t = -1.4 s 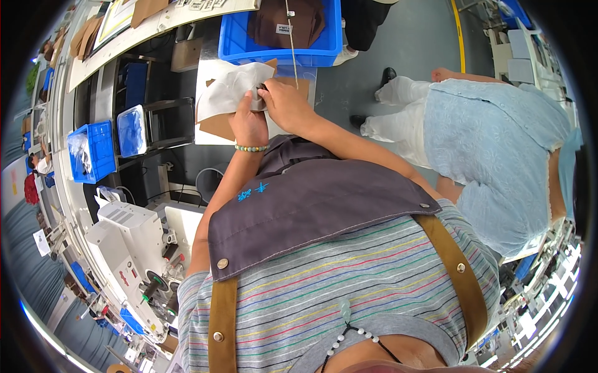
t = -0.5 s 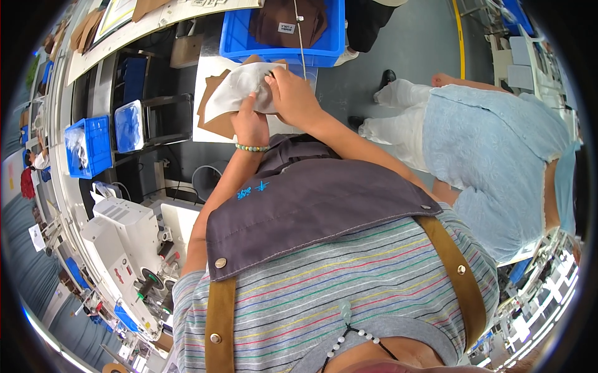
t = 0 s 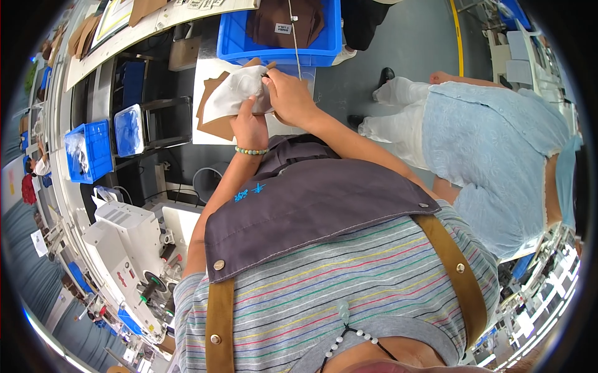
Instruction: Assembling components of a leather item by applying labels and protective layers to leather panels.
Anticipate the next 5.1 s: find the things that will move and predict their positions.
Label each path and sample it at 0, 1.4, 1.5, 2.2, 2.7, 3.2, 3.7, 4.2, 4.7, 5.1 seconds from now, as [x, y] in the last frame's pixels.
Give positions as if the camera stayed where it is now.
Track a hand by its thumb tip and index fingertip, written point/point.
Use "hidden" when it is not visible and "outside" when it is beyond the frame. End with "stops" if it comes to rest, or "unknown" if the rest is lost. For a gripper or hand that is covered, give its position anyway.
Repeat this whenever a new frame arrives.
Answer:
brown leather panel with white backing: [240, 90] [240, 95] [234, 94] [233, 96] [248, 104] [261, 109] [261, 92] [258, 95] [261, 99] [258, 89]
small black and white label: hidden hidden hidden hidden hidden hidden [244, 99] [247, 109] [254, 116] [255, 104]
left hand: [252, 96]/[245, 83] [244, 97]/[245, 89] [241, 95]/[247, 88] [245, 96]/[252, 94] [247, 99]/[249, 92] [251, 110]/[252, 105] [236, 105]/[236, 107] [250, 107]/[244, 111] [250, 108]/[247, 113] [251, 110]/[251, 117]
right hand: [266, 79]/[272, 84] [263, 105]/[263, 87] [259, 116]/[254, 96] [255, 118]/[250, 103] [254, 99]/[251, 99] [258, 99]/[260, 98] [266, 76]/[264, 81] [252, 97]/[258, 87] [257, 93]/[256, 84] [280, 74]/[284, 70]

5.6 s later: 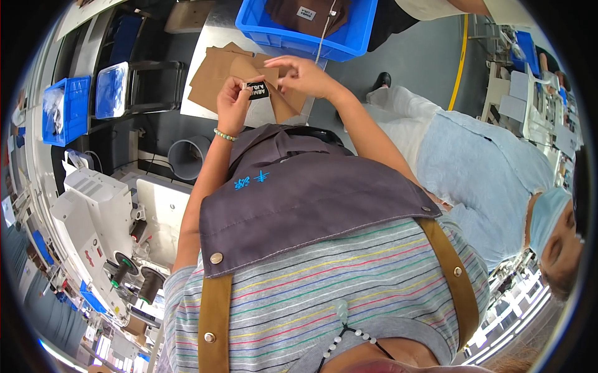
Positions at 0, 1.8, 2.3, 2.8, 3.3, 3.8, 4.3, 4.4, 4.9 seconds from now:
brown leather panel with white backing: [283, 86] [283, 73] [279, 76] [280, 76] [284, 72] [265, 59] [262, 43] [264, 41] [222, 59]
small black and white label: [257, 90] [193, 98] [192, 59] hidden hidden hidden hidden hidden hidden
thread snips on a cord: hidden hidden hidden hidden hidden [300, 72] [291, 49] [293, 45] [330, 24]
left hand: [248, 88]/[245, 90] [183, 103]/[185, 103] [194, 59]/[193, 56] outside [235, 89]/[218, 79] [219, 85]/[213, 83] [242, 82]/[238, 85] [251, 78]/[244, 79] [224, 89]/[222, 86]
right hand: [280, 78]/[273, 63] [270, 79]/[274, 82] [262, 97]/[266, 97] [302, 93]/[306, 94] [276, 85]/[284, 83] [290, 62]/[289, 66] [281, 40]/[279, 40] [284, 35]/[283, 35] [225, 70]/[233, 73]

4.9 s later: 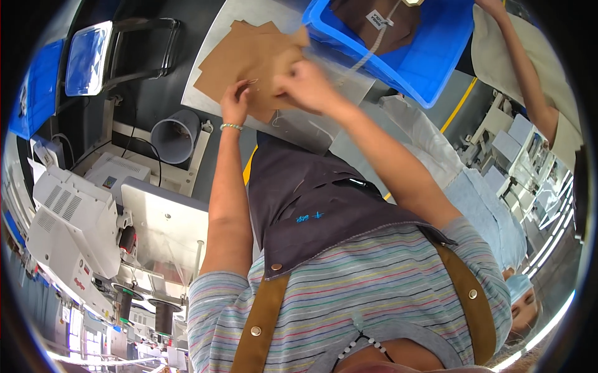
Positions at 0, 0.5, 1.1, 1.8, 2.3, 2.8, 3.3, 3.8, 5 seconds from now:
brown leather panel with white backing: [276, 67] [426, 324] stops
thread snips on a cord: [428, 82] [447, 66] [462, 107] [474, 191] [447, 190] [415, 189] [414, 186] [411, 187] [399, 183]
brown leather panel with white backing: [376, 21] [376, 21] [369, 15] [440, 212] [382, 179] [406, 168] [407, 170] [407, 170] [371, 163]
brown leather panel with white backing: [247, 79] [263, 52] [263, 52] hidden hidden hidden hidden hidden hidden
left hand: [249, 89]/[246, 84] [266, 83]/[264, 68] [268, 98]/[266, 88] [445, 205]/[458, 157] [391, 183]/[384, 162] [404, 183]/[401, 166] [403, 184]/[403, 172] [401, 183]/[402, 175] [393, 176]/[382, 149]
right hand: [275, 84]/[282, 87] [438, 66]/[442, 70] [359, 31]/[360, 28] [469, 191]/[457, 181] [453, 205]/[443, 186] [409, 200]/[411, 191] [409, 197]/[411, 190] [407, 198]/[409, 189] [396, 196]/[397, 175]

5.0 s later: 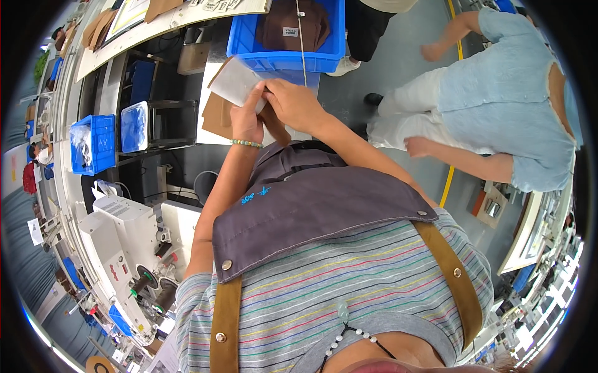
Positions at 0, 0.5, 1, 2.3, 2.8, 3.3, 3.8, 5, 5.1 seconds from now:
brown leather panel with white backing: [243, 90] [244, 92] [243, 92] [243, 93] [245, 86] [246, 88] [252, 90] [265, 83] [266, 82]
left hand: [251, 84]/[253, 81] [251, 100]/[247, 90] [253, 91]/[247, 85] [243, 88]/[237, 87] [260, 90]/[246, 83] [262, 90]/[248, 85] [265, 92]/[255, 90] [248, 86]/[261, 83] [248, 85]/[261, 81]
right hand: [266, 96]/[267, 87] [270, 92]/[274, 83] [271, 92]/[273, 86] [273, 92]/[278, 91] [273, 96]/[277, 92] [275, 99]/[279, 95] [281, 98]/[283, 95] [274, 98]/[281, 93] [275, 98]/[282, 92]

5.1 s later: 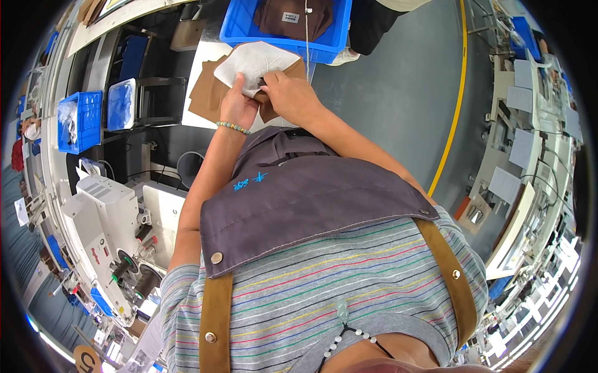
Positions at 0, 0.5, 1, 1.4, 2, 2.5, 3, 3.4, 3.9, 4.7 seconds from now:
thread snips on a cord: [263, 82] [263, 84] [264, 85] [264, 87] [265, 90] [265, 80] [264, 80] [321, 52] [266, 85] [248, 87]
brown leather panel with white backing: [256, 71] [261, 72] [262, 72] [261, 74] [260, 78] [258, 75] [262, 75] [265, 90] [254, 82] [234, 92]
left hand: [237, 73]/[251, 70] [242, 76]/[257, 72] [241, 76]/[256, 72] [241, 78]/[255, 74] [245, 80]/[257, 76] [250, 78]/[261, 77] [250, 80]/[264, 80] [248, 97]/[253, 95] [250, 92]/[249, 85] [235, 87]/[242, 88]
right hand: [263, 90]/[271, 84] [266, 94]/[272, 86] [268, 92]/[274, 88] [268, 93]/[274, 89] [269, 96]/[274, 94] [266, 85]/[275, 83] [264, 93]/[274, 86] [301, 50]/[305, 47] [257, 92]/[259, 81] [243, 91]/[248, 85]

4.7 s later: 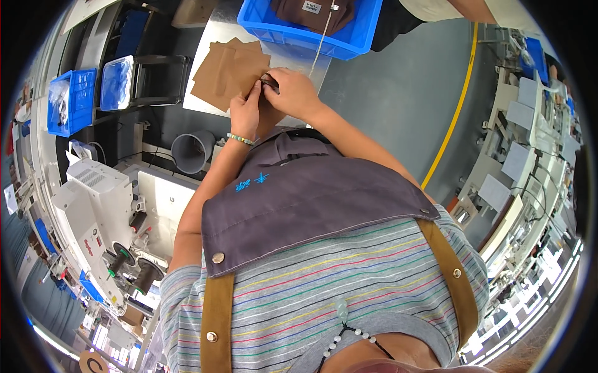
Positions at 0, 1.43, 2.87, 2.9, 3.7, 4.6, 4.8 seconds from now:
thread snips on a cord: [271, 83] [270, 74] [313, 64] [307, 58] hidden hidden hidden
brown leather panel with white backing: [254, 86] [249, 89] [211, 102] [206, 103] [224, 107] [234, 73] [234, 73]
small black and white label: [266, 82] [262, 81] [286, 73] [284, 70] outside outside outside
left hand: [257, 81]/[263, 82] [246, 81]/[244, 83] [192, 115]/[190, 105] [192, 107]/[190, 99] [220, 114]/[219, 107] [224, 95]/[219, 93] [225, 100]/[224, 97]
right hand: [266, 87]/[271, 80] [263, 77]/[265, 76] [296, 68]/[308, 70] [287, 66]/[299, 68] outside [300, 14]/[303, 14] [303, 18]/[305, 17]

